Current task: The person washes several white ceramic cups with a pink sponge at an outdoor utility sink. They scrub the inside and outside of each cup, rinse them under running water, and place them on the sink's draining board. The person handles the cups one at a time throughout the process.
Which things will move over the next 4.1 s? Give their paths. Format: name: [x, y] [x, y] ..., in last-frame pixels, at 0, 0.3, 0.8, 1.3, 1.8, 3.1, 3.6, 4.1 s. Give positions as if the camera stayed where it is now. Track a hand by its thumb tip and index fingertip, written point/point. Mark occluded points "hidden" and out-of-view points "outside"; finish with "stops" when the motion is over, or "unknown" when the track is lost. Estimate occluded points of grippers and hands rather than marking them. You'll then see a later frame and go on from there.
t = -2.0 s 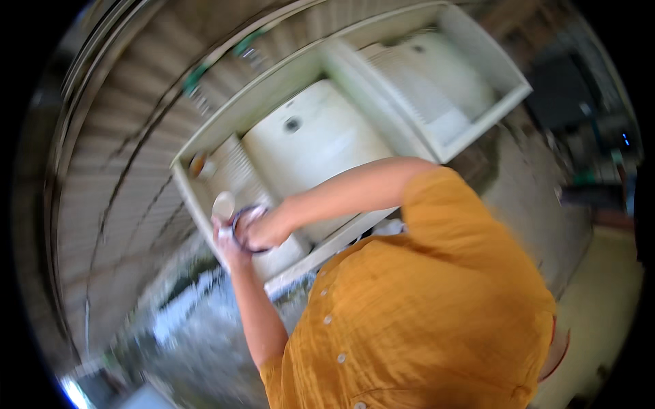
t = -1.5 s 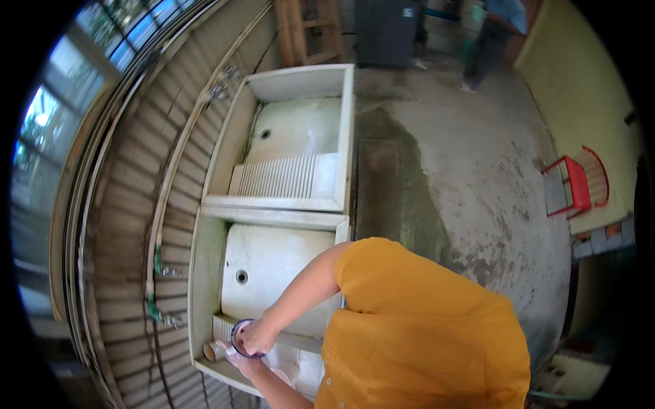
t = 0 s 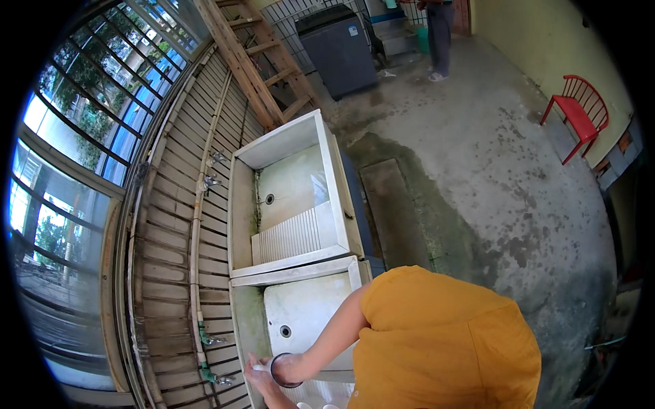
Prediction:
white enamel mug with blue rim: [285, 370] [278, 362] [284, 368] [278, 366] [281, 366] [284, 375] [287, 403] [298, 401]
pink washing cloth: hidden hidden hidden hidden hidden [278, 378] [249, 353] [289, 408]
left hand: [250, 355]/[259, 361] [247, 367]/[260, 367] [247, 374]/[263, 371] [252, 383]/[261, 377] [253, 373]/[262, 370] [254, 392]/[264, 386] outside outside/[281, 407]
right hand: [290, 380]/[285, 376] [284, 376]/[281, 373] [287, 380]/[284, 378] [282, 384]/[280, 382] [286, 385]/[284, 383] [279, 388]/[277, 389] [241, 344]/[238, 345] [299, 408]/outside

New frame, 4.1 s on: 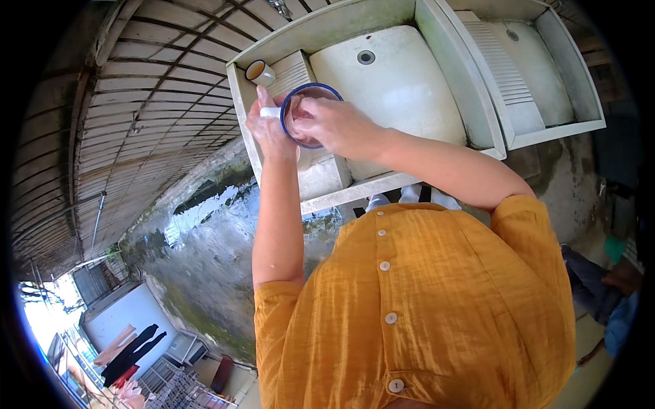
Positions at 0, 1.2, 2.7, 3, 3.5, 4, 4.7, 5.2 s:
white enamel mug with blue rim: [310, 116] [272, 136] [267, 164] [257, 155] [268, 166] [272, 153] [256, 143] [249, 139]
pink washing cloth: [300, 112] [268, 151] [258, 146] [281, 146] [241, 141] [223, 125] [268, 144] [249, 133]
left hand: [264, 87]/[284, 94] [234, 98]/[258, 109] [245, 127]/[254, 132] [222, 137]/[228, 140] [241, 130]/[245, 136] [235, 127]/[240, 130] [205, 131]/[217, 143] [198, 133]/[206, 137]
right hand: [308, 128]/[303, 127] [289, 160]/[287, 158] [284, 157]/[277, 156] [278, 156]/[274, 146] [280, 154]/[264, 152] [240, 152]/[218, 137] [263, 142]/[273, 144] [253, 130]/[259, 122]

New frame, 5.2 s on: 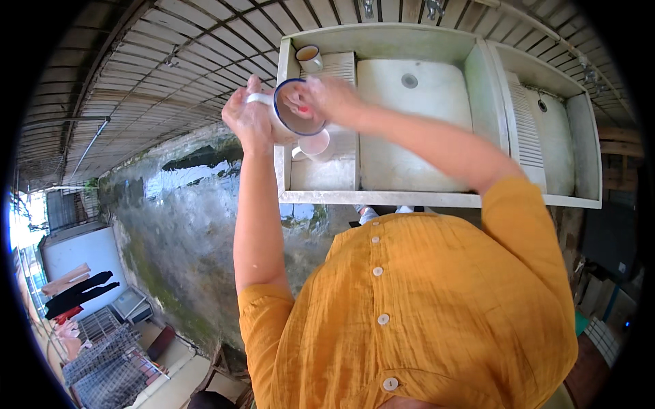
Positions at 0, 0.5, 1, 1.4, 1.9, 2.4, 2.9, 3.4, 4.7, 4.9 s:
white enamel mug with blue rim: [298, 108] [297, 111] [290, 118] [346, 71] [333, 79] stops
stained white enamel mug with dark rim: [309, 58] [309, 58] [309, 58] [309, 58] [309, 58] [310, 60] [301, 46] [358, 119] [332, 127] [329, 129]
pink washing cloth: [300, 102] [299, 82] [304, 117] [346, 78] [337, 90] [312, 70] [308, 53] [374, 99] [338, 122] [332, 127]
left hand: [256, 80]/[261, 88] [276, 87]/[276, 102] [260, 109]/[257, 109] [253, 122]/[271, 108] [243, 143]/[260, 125] [244, 159]/[257, 151] [280, 120]/[261, 105] [323, 108]/[346, 107] [311, 90]/[324, 107] [307, 93]/[320, 107]
right hand: [306, 101]/[313, 97] [292, 82]/[292, 94] [316, 147]/[312, 125] [350, 75]/[354, 71] [334, 91]/[331, 87] [316, 67]/[316, 64] [309, 41]/[316, 40] [371, 91]/[374, 87] [338, 154]/[335, 146] [339, 150]/[338, 146]

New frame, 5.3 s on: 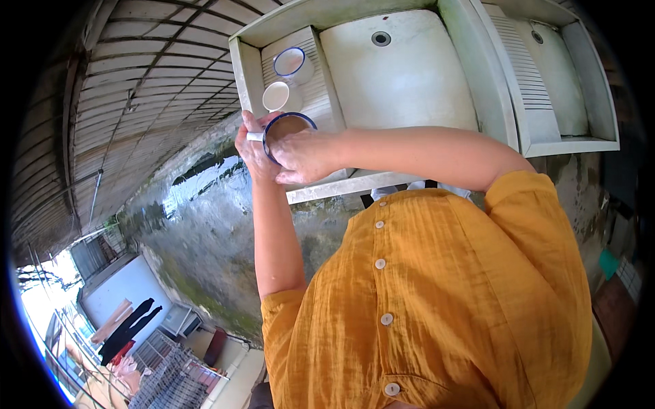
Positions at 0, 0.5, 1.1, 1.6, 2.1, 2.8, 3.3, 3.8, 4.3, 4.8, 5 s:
stained white enamel mug with dark rim: [288, 138] [282, 136] [277, 143] [270, 151] [275, 152] [269, 134] [272, 141] [273, 138] [279, 133] [274, 127] [268, 141]
pink washing cloth: [288, 126] [283, 125] hidden hidden hidden [249, 156] [270, 160] [273, 153] [272, 158] [263, 151] [264, 154]
left hand: [247, 112]/[276, 118] [241, 121]/[262, 121] [236, 119]/[262, 122] [228, 132]/[251, 133] [238, 140]/[256, 142] [222, 129]/[245, 131] [233, 117]/[244, 126] [237, 109]/[246, 121] [243, 105]/[251, 119] [231, 115]/[248, 124] [231, 129]/[240, 131]
right hand: [289, 178]/[290, 157] [283, 170]/[279, 144] [297, 162]/[290, 154] [286, 170]/[291, 167] [271, 185]/[265, 174] [244, 162]/[254, 157] [259, 178]/[269, 161] [265, 169]/[269, 160] [257, 149]/[255, 140] [256, 154]/[256, 146] [278, 158]/[261, 146]

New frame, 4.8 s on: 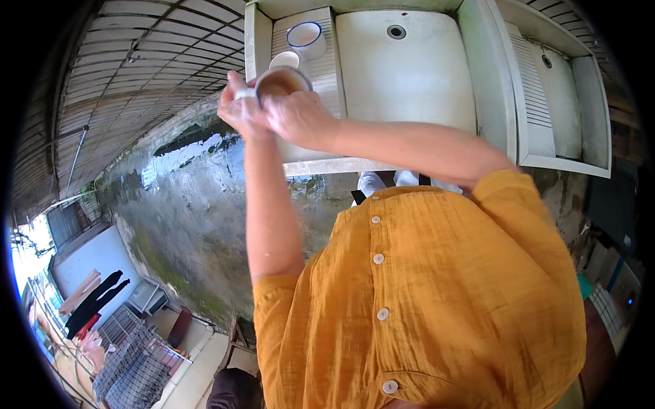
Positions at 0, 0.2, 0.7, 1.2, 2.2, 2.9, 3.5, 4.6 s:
stained white enamel mug with dark rim: [283, 92] [271, 108] [283, 112] [278, 110] [247, 96] [243, 103] [247, 111] [248, 138]
pink washing cloth: [268, 112] [271, 113] [261, 95] [264, 90] [244, 84] [259, 107] [247, 86] [271, 75]
left hand: [241, 71]/[255, 85] [235, 89]/[244, 94] [246, 89]/[255, 87] [233, 84]/[247, 87] [198, 80]/[218, 84] [196, 84]/[217, 93] [221, 85]/[227, 98] [205, 117]/[226, 122]
right hand: [260, 115]/[261, 107] [286, 119]/[268, 105] [280, 99]/[262, 81] [281, 95]/[283, 92] [249, 85]/[245, 82] [253, 99]/[248, 106] [253, 117]/[258, 107] [276, 76]/[275, 64]

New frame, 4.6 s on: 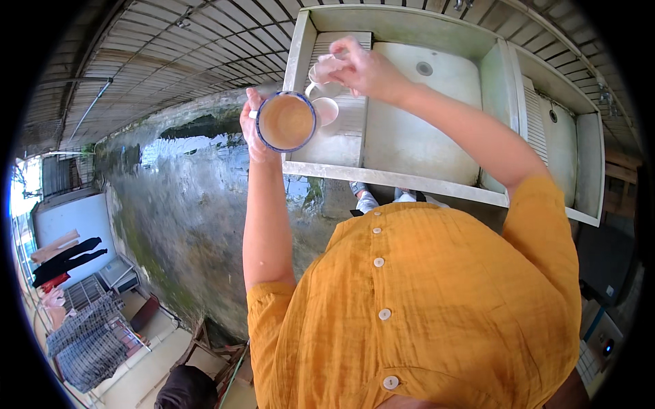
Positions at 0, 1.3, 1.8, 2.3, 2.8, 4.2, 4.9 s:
stained white enamel mug with dark rim: [286, 122] [307, 130] [289, 137] [251, 199] [237, 240] [226, 255] [237, 195]
pink washing cloth: [327, 71] [294, 124] hidden hidden hidden hidden hidden
left hand: [252, 90]/[269, 101] [291, 123]/[296, 110] [266, 132]/[274, 125] [229, 202]/[230, 190] [216, 247]/[222, 233] [206, 259]/[209, 249] [208, 201]/[220, 186]
right hand: [332, 72]/[332, 62] [311, 135]/[301, 131] [292, 164]/[272, 148] [264, 215]/[244, 211] [266, 254]/[236, 256] [256, 264]/[233, 257] [240, 241]/[247, 212]

